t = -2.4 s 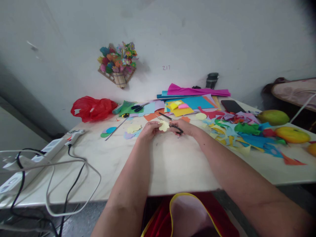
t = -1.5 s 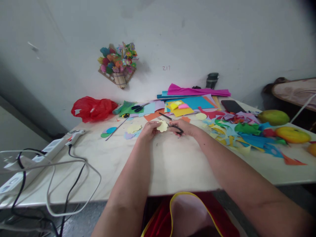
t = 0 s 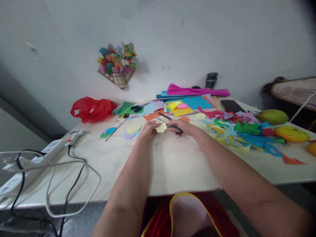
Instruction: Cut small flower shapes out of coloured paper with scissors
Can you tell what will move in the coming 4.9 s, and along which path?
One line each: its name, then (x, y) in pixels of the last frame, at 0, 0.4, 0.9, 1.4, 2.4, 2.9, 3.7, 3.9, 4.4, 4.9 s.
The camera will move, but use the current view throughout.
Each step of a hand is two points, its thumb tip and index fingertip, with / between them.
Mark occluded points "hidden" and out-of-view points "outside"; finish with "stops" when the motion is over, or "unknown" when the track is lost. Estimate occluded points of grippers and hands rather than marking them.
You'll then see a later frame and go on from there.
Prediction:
pale yellow paper flower: (161, 128) (160, 127) (159, 126) (157, 123) stops

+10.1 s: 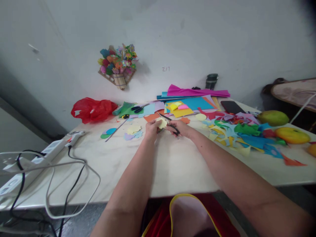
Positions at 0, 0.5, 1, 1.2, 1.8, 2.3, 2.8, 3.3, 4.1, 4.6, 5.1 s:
black-handled scissors: (169, 126) (169, 125) (168, 126) (168, 126) (169, 126) (169, 126) (170, 126) (171, 126) (173, 117) (173, 117) (174, 121)
pale yellow paper flower: (162, 123) (162, 122) (161, 122) (160, 122) (160, 124) (161, 124) (159, 124) (159, 123) (166, 125) (164, 123) (151, 126)
left hand: (163, 120)/(159, 123) (162, 120)/(159, 123) (162, 119)/(158, 123) (161, 119)/(157, 123) (162, 120)/(158, 124) (163, 121)/(158, 124) (162, 120)/(159, 123) (163, 121)/(159, 123) (167, 120)/(164, 124) (164, 123)/(159, 124) (154, 117)/(149, 121)
right hand: (163, 130)/(168, 129) (162, 129)/(167, 129) (162, 130)/(167, 129) (162, 130)/(167, 129) (162, 130)/(168, 129) (163, 130)/(169, 129) (163, 131)/(169, 129) (166, 129)/(170, 129) (168, 125)/(170, 120) (167, 123)/(171, 118) (167, 125)/(172, 122)

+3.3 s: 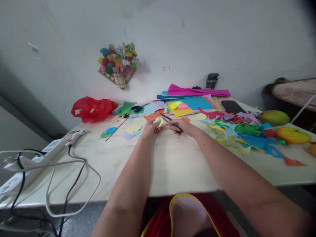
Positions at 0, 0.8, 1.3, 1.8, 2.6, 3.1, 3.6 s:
black-handled scissors: (171, 125) (173, 116) (173, 116) (175, 120) (173, 121) (173, 124) (170, 125)
pale yellow paper flower: (159, 122) (166, 125) (164, 123) (151, 126) (131, 129) stops
left hand: (163, 121)/(160, 122) (167, 119)/(165, 124) (164, 122)/(160, 123) (154, 116)/(149, 121) (154, 123)/(148, 123) (156, 127)/(152, 125) (153, 123)/(152, 125)
right hand: (166, 129)/(170, 129) (168, 124)/(171, 119) (167, 122)/(171, 118) (167, 125)/(172, 122) (172, 126)/(174, 122) (173, 127)/(174, 123) (171, 128)/(171, 123)

